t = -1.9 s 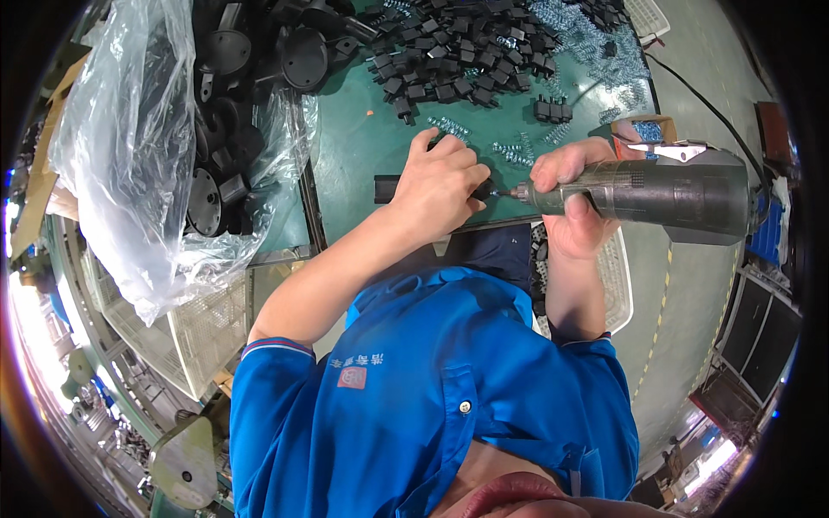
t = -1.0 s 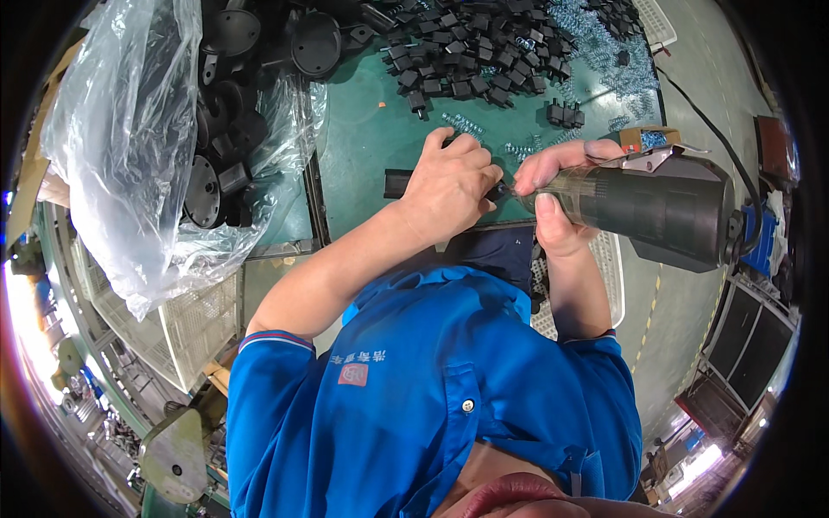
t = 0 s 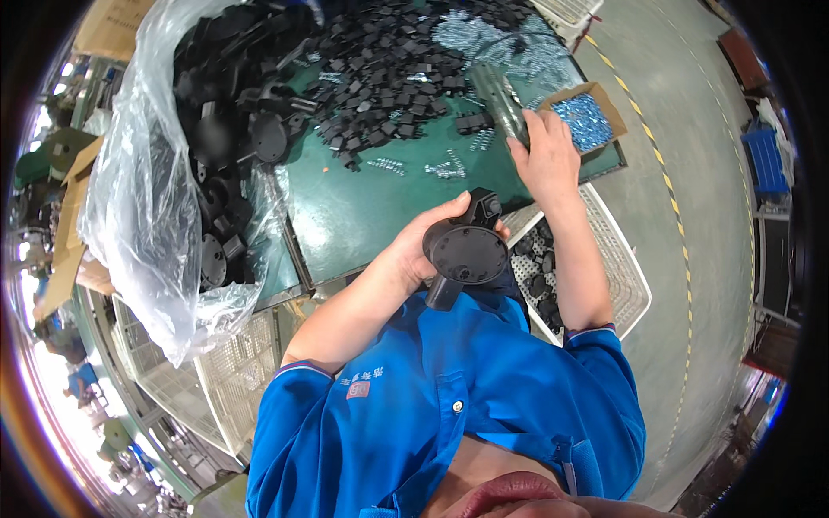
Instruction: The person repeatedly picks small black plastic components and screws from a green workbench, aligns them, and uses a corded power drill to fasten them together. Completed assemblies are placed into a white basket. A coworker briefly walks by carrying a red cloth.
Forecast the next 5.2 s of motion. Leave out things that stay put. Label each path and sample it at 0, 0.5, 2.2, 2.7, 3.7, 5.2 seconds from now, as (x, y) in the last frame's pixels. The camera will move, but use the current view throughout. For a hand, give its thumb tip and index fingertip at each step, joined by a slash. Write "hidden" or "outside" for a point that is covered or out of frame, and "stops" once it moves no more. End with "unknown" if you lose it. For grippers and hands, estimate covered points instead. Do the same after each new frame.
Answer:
dark green corded power drill: (503, 106) (517, 117) stops
small black plastic block: (464, 124) (464, 124) (464, 124) (464, 124) hidden (389, 221)
small metal spring: hidden hidden hidden hidden (408, 198) (390, 226)
small blue screw: hidden hidden (542, 208) (558, 195) hidden hidden
left hand: (462, 191)/(493, 212) (529, 263)/(531, 250) (510, 192)/(521, 181) (512, 200)/(520, 188) (402, 204)/(413, 188) (379, 218)/(404, 215)
right hand: (518, 139)/(532, 107) (576, 128)/(578, 119) (547, 213)/(545, 207) (555, 201)/(559, 196) (462, 135)/(472, 122) (399, 235)/(396, 211)

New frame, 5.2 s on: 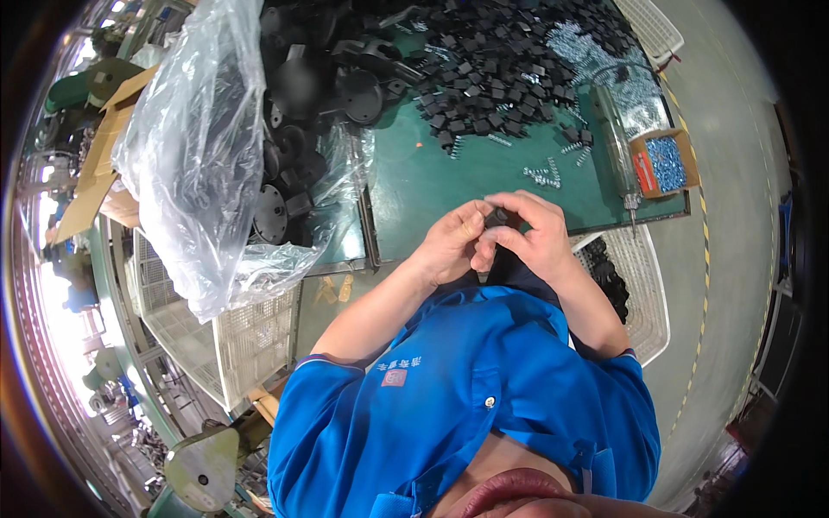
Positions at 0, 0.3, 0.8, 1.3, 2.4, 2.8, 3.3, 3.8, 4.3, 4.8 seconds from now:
dark green corded power drill: (614, 145) (614, 145) (614, 145) (614, 145) (614, 145) (614, 145) (611, 133) (692, 173) (648, 194) (645, 192)
round black plastic housing: (360, 97) (360, 97) (366, 88) (445, 202) (509, 242) (502, 214) (491, 207) (489, 204) stops
small black plastic block: (496, 218) (488, 226) (532, 197) (556, 217) (537, 212) (525, 211) (523, 207) (526, 208) stops
small metal spring: (482, 220) (471, 226) (514, 201) (538, 214) hidden hidden hidden hidden hidden hidden
small blue screw: hidden hidden hidden hidden hidden hidden hidden (590, 215) (534, 199) (532, 198)
left hand: (475, 210)/(496, 212) (460, 214)/(486, 214) (397, 108)/(393, 77) (456, 201)/(452, 166) (518, 224)/(527, 206) (514, 222)/(522, 197) (513, 222)/(523, 195) (515, 223)/(525, 196) stops
right hand: (493, 232)/(494, 207) (483, 243)/(477, 210) (522, 209)/(528, 189) (542, 225)/(555, 207) (534, 225)/(544, 202) (532, 220)/(545, 219) (602, 162)/(628, 141) (634, 182)/(659, 141) (580, 204)/(611, 148) (573, 202)/(602, 155)

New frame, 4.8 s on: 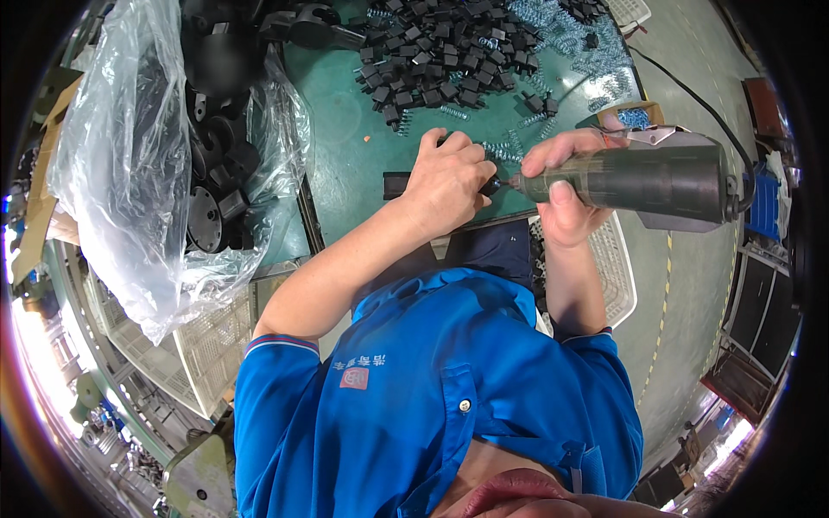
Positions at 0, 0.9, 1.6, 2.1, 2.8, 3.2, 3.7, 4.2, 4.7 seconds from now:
dark green corded power drill: (635, 181) (606, 156) (584, 113) stops
round black plastic housing: (438, 185) (437, 180) (556, 264) hidden hidden hidden hidden hidden hidden
small black plastic block: hidden hidden (542, 106) (542, 106) (526, 107) (517, 108) (517, 171) (503, 178) (505, 172)
small metal spring: hidden hidden hidden hidden hidden hidden (513, 178) (497, 186) (479, 182)
small blue screw: hidden hidden hidden hidden hidden (585, 216) (591, 205) stops
left hand: (479, 201)/(488, 175) (479, 199)/(481, 176) (576, 222)/(579, 240) (504, 193)/(507, 187) (532, 124)/(535, 110) (513, 118)/(515, 104) (506, 178)/(509, 169) (488, 189)/(495, 180) (478, 182)/(475, 174)
right hand: (548, 188)/(579, 132) (497, 168)/(545, 117) (626, 110)/(627, 112) (622, 131)/(626, 128) (614, 233)/(613, 227) (581, 219)/(584, 219) (590, 210)/(588, 208) (592, 211)/(592, 207) (594, 208)/(603, 207)

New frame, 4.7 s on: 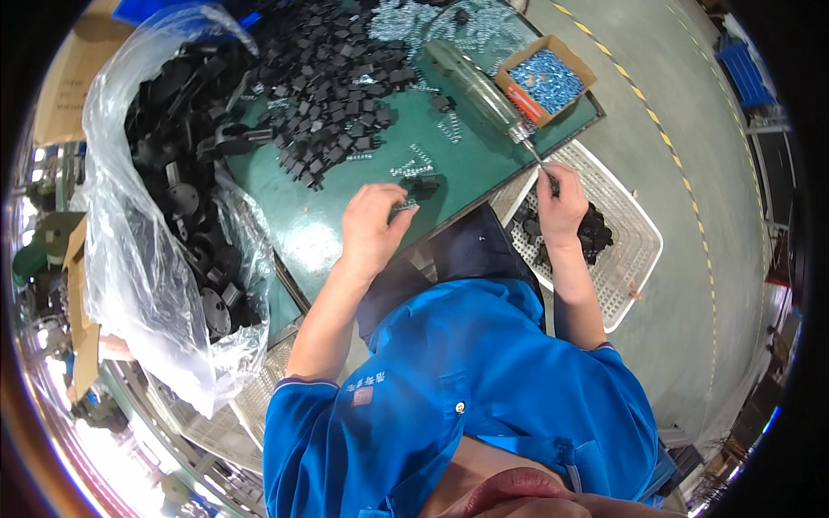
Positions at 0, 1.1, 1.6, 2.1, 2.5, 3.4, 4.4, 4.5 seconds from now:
round black plastic housing: (233, 139) (233, 139) (233, 139) (233, 139) (239, 132) (418, 250) (376, 232) (371, 232)
small black plastic block: (426, 185) (435, 187) (428, 220) (431, 183) (418, 186) (435, 207) (409, 213) (406, 213)
small metal spring: (407, 205) (399, 219) (421, 217) (417, 192) (404, 192) hidden hidden hidden
left hand: (408, 205)/(397, 201) (390, 222)/(392, 213) (407, 201)/(422, 210) (260, 139)/(213, 137) (219, 127)/(217, 137) (403, 226)/(415, 189) (405, 227)/(401, 202) (406, 230)/(403, 203)
right hand: (543, 172)/(549, 168) (437, 202)/(430, 178) (426, 233)/(420, 204) (432, 193)/(426, 170) (418, 198)/(414, 172) (434, 220)/(436, 193) (429, 205)/(438, 197) (463, 129)/(477, 103)

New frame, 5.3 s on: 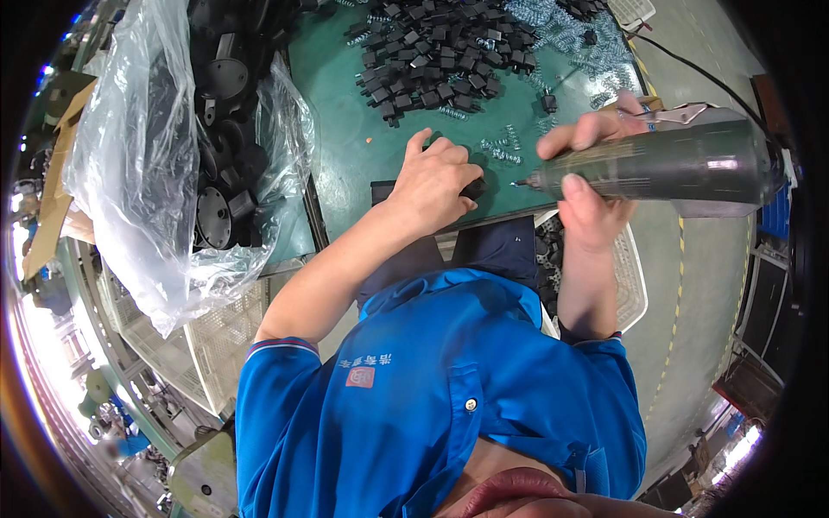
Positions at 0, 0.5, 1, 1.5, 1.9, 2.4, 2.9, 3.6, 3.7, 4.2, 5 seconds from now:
dark green corded power drill: (654, 164) (611, 159) (598, 166) (619, 123) (576, 98) (587, 118) stops
round black plastic housing: (427, 192) (428, 192) (428, 191) (430, 190) (490, 240) (596, 262) hidden hidden hidden hidden hidden
small black plastic block: (474, 188) (478, 189) (480, 188) (477, 187) (534, 206) hidden hidden hidden hidden hidden hidden
small metal spring: hidden hidden hidden hidden (459, 114) (459, 114) (460, 133) (479, 162) (483, 168) (496, 190) (428, 180)
small blue screw: (516, 184) (473, 184) (471, 183) (479, 186) hidden hidden hidden hidden hidden hidden hidden
left hand: (463, 204)/(474, 177) (467, 205)/(478, 178) (470, 206)/(477, 182) (466, 204)/(474, 180) (521, 203)/(531, 206) (577, 256)/(585, 242) (451, 137)/(451, 127) (519, 113)/(526, 103) (519, 111)/(525, 100) (473, 191)/(481, 181) (424, 187)/(421, 175)
right hand: (570, 177)/(618, 88) (533, 179)/(578, 88) (487, 190)/(526, 115) (516, 154)/(559, 83) (571, 135)/(593, 100) (623, 132)/(625, 127) (628, 131)/(630, 131) (620, 225)/(618, 219) (595, 225)/(591, 225) (598, 219)/(596, 217) (604, 217)/(610, 220)

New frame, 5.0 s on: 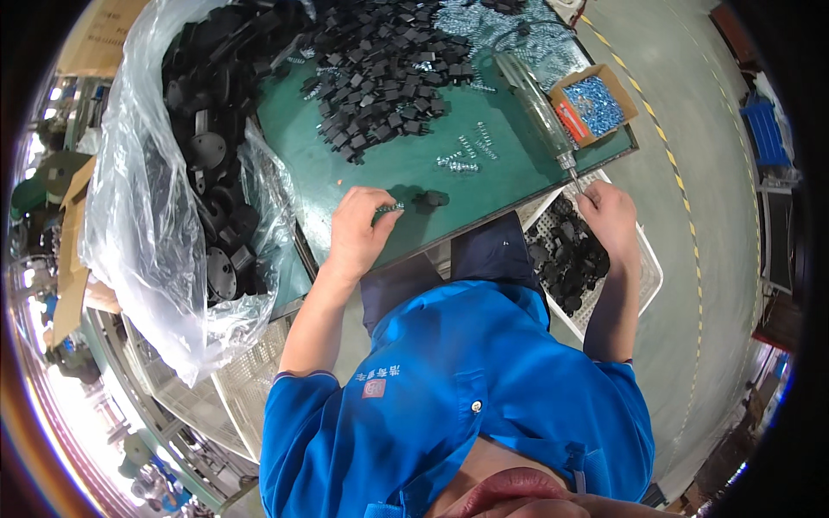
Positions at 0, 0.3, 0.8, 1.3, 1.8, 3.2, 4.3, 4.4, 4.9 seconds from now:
round black plastic housing: hidden hidden hidden hidden hidden (233, 141) (373, 205) (357, 214) (383, 196)
small black plastic block: (434, 198) (434, 198) (431, 201) (432, 221) (461, 220) (480, 210) (456, 242) (447, 240) (489, 198)
small metal spring: (391, 207) (371, 225) (385, 218) (415, 225) (446, 224) (451, 223) (418, 265) (408, 262) (454, 211)
left hand: (396, 214)/(389, 204) (379, 230)/(371, 222) (388, 221)/(394, 208) (410, 228)/(419, 216) (444, 219)/(456, 212) (287, 155)/(269, 125) (345, 226)/(325, 199) (346, 232)/(317, 214) (414, 270)/(420, 254)
right hand: (581, 198)/(589, 199) (581, 195)/(591, 200) (438, 212)/(434, 187) (437, 226)/(421, 209) (451, 236)/(451, 185) (473, 222)/(472, 203) (451, 266)/(444, 229) (442, 261)/(436, 229) (482, 214)/(483, 187)

